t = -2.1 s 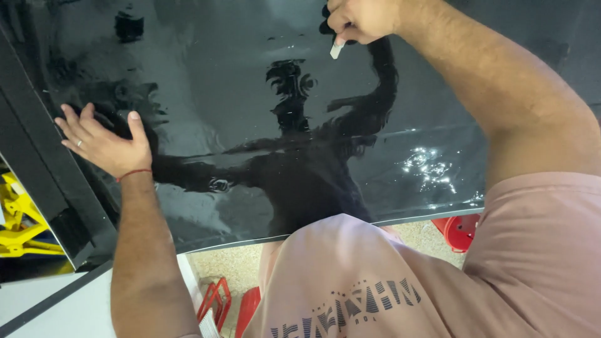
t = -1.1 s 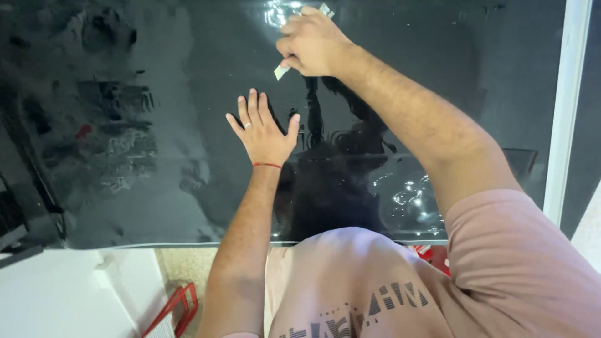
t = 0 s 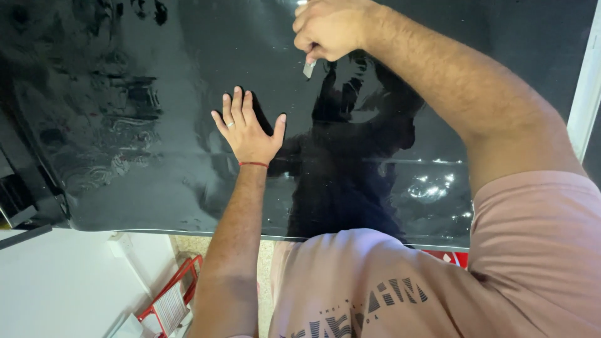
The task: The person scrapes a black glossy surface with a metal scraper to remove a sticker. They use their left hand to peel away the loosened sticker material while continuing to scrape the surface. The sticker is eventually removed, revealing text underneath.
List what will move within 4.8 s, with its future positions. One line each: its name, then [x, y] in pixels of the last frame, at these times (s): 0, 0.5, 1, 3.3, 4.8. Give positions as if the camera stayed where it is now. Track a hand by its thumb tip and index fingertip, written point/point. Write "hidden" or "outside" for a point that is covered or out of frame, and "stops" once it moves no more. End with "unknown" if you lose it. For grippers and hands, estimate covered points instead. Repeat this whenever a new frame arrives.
silver utility knife: [317, 45] [339, 54] [357, 55] [395, 51] [378, 61]
right hand: [310, 63]/[321, 53] [333, 59]/[346, 48] [350, 59]/[361, 49] [384, 53]/[391, 45] [374, 60]/[391, 52]

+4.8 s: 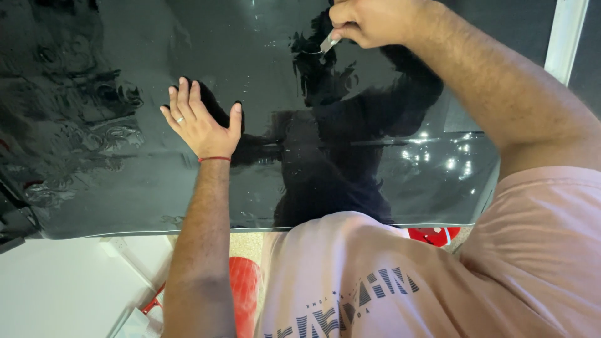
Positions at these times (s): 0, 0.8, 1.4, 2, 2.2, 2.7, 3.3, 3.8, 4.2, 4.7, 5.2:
silver utility knife: [339, 34] [337, 35] [336, 35] outside outside [378, 35] [380, 18] [374, 37] [371, 49] [394, 49] [522, 44]
left hand: [237, 102]/[195, 83] [236, 103]/[194, 83] [235, 103]/[194, 84] [239, 106]/[194, 84] [229, 111]/[184, 88] [328, 59]/[293, 19] stops

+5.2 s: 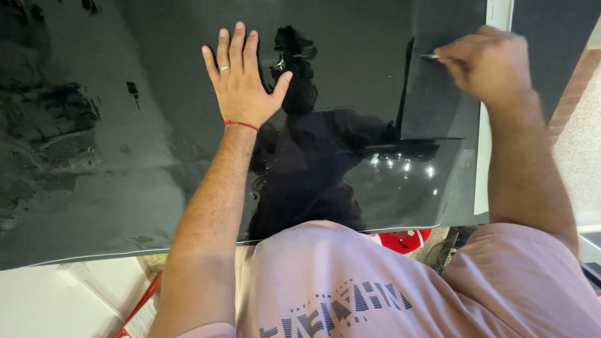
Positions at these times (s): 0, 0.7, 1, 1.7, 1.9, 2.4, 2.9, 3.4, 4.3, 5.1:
silver utility knife: [465, 56] [451, 53] stops
strip of glossy black vinyl: hidden hidden hidden [301, 80] [309, 81] [335, 86] [345, 77] [379, 72] [344, 71] [298, 80]
left hand: [289, 72]/[255, 34] [285, 73]/[277, 66] [274, 68]/[279, 73] [301, 75]/[298, 79] [297, 76]/[297, 82] [301, 72]/[298, 73] [295, 75]/[296, 54] [368, 120]/[379, 99] [339, 64]/[339, 69] [278, 72]/[277, 76]
right hand: [443, 55]/[437, 54] [402, 61]/[409, 44] [361, 86]/[373, 69] [359, 87]/[379, 62] [360, 87]/[373, 59] [373, 91]/[381, 76] [391, 74]/[390, 73] [384, 74]/[384, 69] [390, 113]/[390, 104] [361, 111]/[379, 100]

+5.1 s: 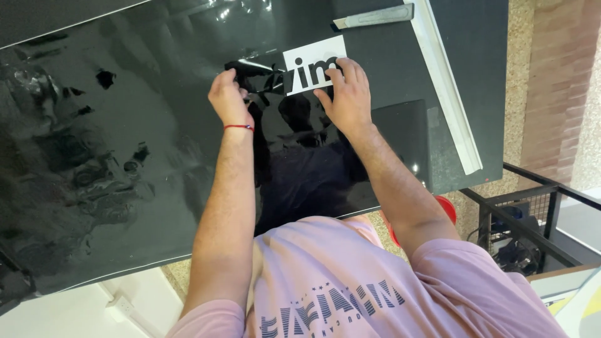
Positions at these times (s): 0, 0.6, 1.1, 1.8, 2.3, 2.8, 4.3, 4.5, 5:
strip of glossy black vinyl: [254, 75] [209, 93] [179, 112] [82, 137] [111, 146] [115, 171] outside [49, 145] outside
left hand: [234, 72]/[235, 76] [173, 86]/[170, 105] [130, 111]/[133, 118] [2, 146]/[7, 142] [88, 171]/[73, 146] [104, 194]/[101, 196] outside/[0, 144] [79, 163]/[24, 130] outside
right hand: [316, 90]/[327, 75] [282, 100]/[299, 84] [275, 103]/[267, 90] [243, 117]/[247, 89] [212, 134]/[221, 108] [202, 138]/[185, 109] [128, 157]/[101, 137] [117, 159]/[88, 140] [100, 167]/[67, 148]

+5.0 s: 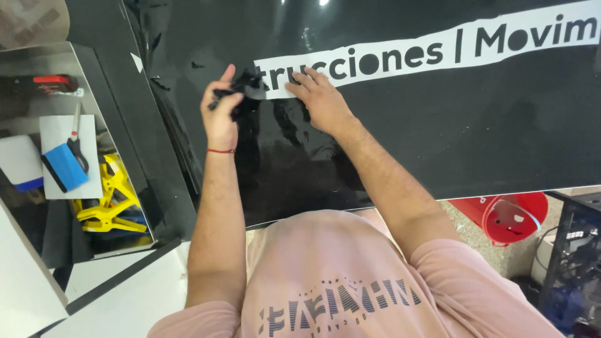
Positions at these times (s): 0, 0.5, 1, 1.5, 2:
strip of glossy black vinyl: [235, 94] [190, 129] [193, 144] [129, 172] [73, 233]
left hand: [238, 97]/[233, 91] [173, 113]/[158, 113] [209, 140]/[189, 134] [121, 164]/[99, 167] [55, 228]/[36, 244]
right hand: [306, 111]/[290, 85] [279, 123]/[261, 90] [257, 121]/[242, 99] [256, 126]/[229, 108] [219, 139]/[197, 112]

